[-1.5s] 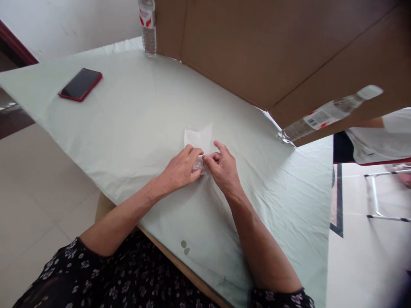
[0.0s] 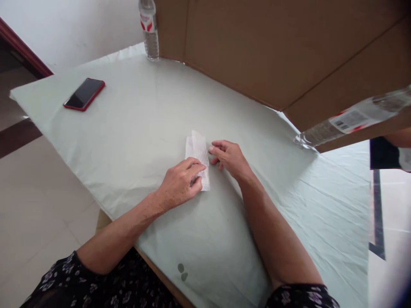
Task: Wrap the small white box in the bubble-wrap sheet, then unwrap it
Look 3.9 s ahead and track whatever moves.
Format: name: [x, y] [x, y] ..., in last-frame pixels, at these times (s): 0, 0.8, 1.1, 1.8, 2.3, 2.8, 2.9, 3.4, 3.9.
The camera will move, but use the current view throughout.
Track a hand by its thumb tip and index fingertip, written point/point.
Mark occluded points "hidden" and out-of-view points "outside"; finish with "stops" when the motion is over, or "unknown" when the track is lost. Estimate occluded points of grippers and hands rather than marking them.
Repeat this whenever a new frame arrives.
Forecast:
bubble-wrap sheet: [198, 157] [199, 155] [200, 159] [199, 175] [199, 185] [197, 184] [198, 181] [199, 177] [196, 175]
left hand: [196, 176]/[207, 169] [196, 176]/[204, 169] [195, 176]/[202, 169] [194, 175]/[193, 161] [186, 188]/[194, 174] [191, 183]/[194, 173] [191, 182]/[192, 173] [199, 185]/[197, 172] [196, 185]/[195, 158]
right hand: [208, 148]/[208, 145] [198, 143]/[197, 145] [198, 146]/[197, 145] [202, 176]/[193, 174] [203, 190]/[192, 182] [200, 194]/[193, 177] [198, 194]/[196, 172] [196, 191]/[203, 162] [199, 188]/[210, 165]

